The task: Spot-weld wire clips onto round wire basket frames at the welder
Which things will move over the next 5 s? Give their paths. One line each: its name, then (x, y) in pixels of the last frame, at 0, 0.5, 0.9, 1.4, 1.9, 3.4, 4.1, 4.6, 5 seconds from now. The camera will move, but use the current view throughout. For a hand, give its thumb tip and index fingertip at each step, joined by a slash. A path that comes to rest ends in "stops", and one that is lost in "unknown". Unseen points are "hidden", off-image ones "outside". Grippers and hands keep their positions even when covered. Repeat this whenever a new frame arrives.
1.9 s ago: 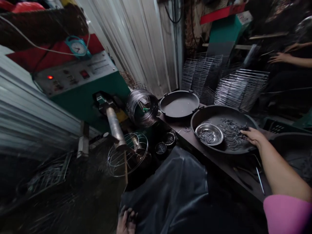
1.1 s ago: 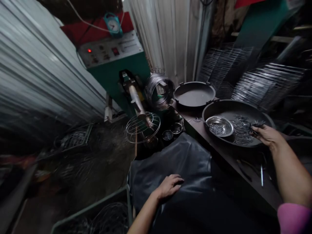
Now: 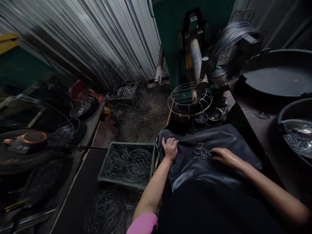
left hand: (176, 143)/(179, 142) (171, 141)/(169, 139) (162, 135)/(162, 136) (162, 136)/(161, 134) (168, 135)/(168, 132) unknown
right hand: (214, 158)/(208, 154) (205, 161)/(202, 159) (203, 150)/(199, 145) (208, 148)/(204, 147) (213, 151)/(214, 154) (232, 143)/(230, 145) (199, 110)/(197, 111) (201, 108)/(200, 110) (201, 107)/(200, 108)

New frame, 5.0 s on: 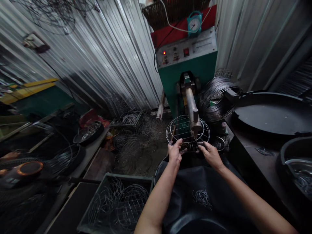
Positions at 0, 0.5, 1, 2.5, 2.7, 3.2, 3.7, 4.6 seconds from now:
right hand: (197, 145)/(197, 145) (201, 144)/(200, 144) (225, 173)/(223, 172) (198, 145)/(197, 146) (198, 144)/(196, 145) (200, 143)/(199, 144) (204, 148)/(200, 146) (198, 147)/(196, 148)

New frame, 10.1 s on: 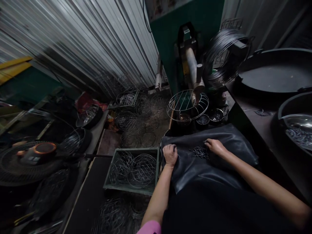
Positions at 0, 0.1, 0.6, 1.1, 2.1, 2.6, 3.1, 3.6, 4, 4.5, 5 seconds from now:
left hand: (175, 147)/(175, 146) (175, 147)/(175, 145) (175, 147)/(175, 145) (174, 147)/(175, 145) (169, 119)/(166, 118) (173, 106)/(172, 110) (175, 106)/(171, 110) (180, 106)/(173, 109) (180, 106)/(173, 108) (180, 104)/(175, 108) (181, 104)/(176, 109)
right hand: (205, 143)/(204, 145) (204, 146)/(203, 147) (208, 151)/(209, 152) (206, 151)/(206, 152) (220, 152)/(220, 151) (224, 142)/(222, 141) (221, 131)/(219, 132) (198, 115)/(196, 116) (199, 112)/(197, 113) (200, 109)/(198, 110) (202, 108)/(199, 109)

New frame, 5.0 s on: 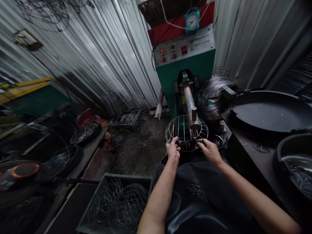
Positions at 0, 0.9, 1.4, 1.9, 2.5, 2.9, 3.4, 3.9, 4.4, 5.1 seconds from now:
right hand: (198, 143)/(196, 142) (196, 141)/(195, 141) (223, 170)/(220, 169) (218, 166)/(216, 164) (196, 148)/(194, 147) (197, 145)/(195, 146) (196, 143)/(194, 143) (199, 142)/(197, 142) (224, 175)/(221, 174) (191, 149)/(190, 149)

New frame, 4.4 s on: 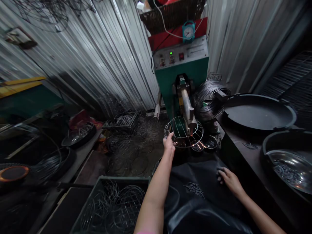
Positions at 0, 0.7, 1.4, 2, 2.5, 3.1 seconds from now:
right hand: (218, 169)/(215, 169) (189, 145)/(187, 146) (191, 143)/(190, 144) (193, 141)/(192, 142) (192, 138)/(191, 140) (200, 151)/(198, 147)

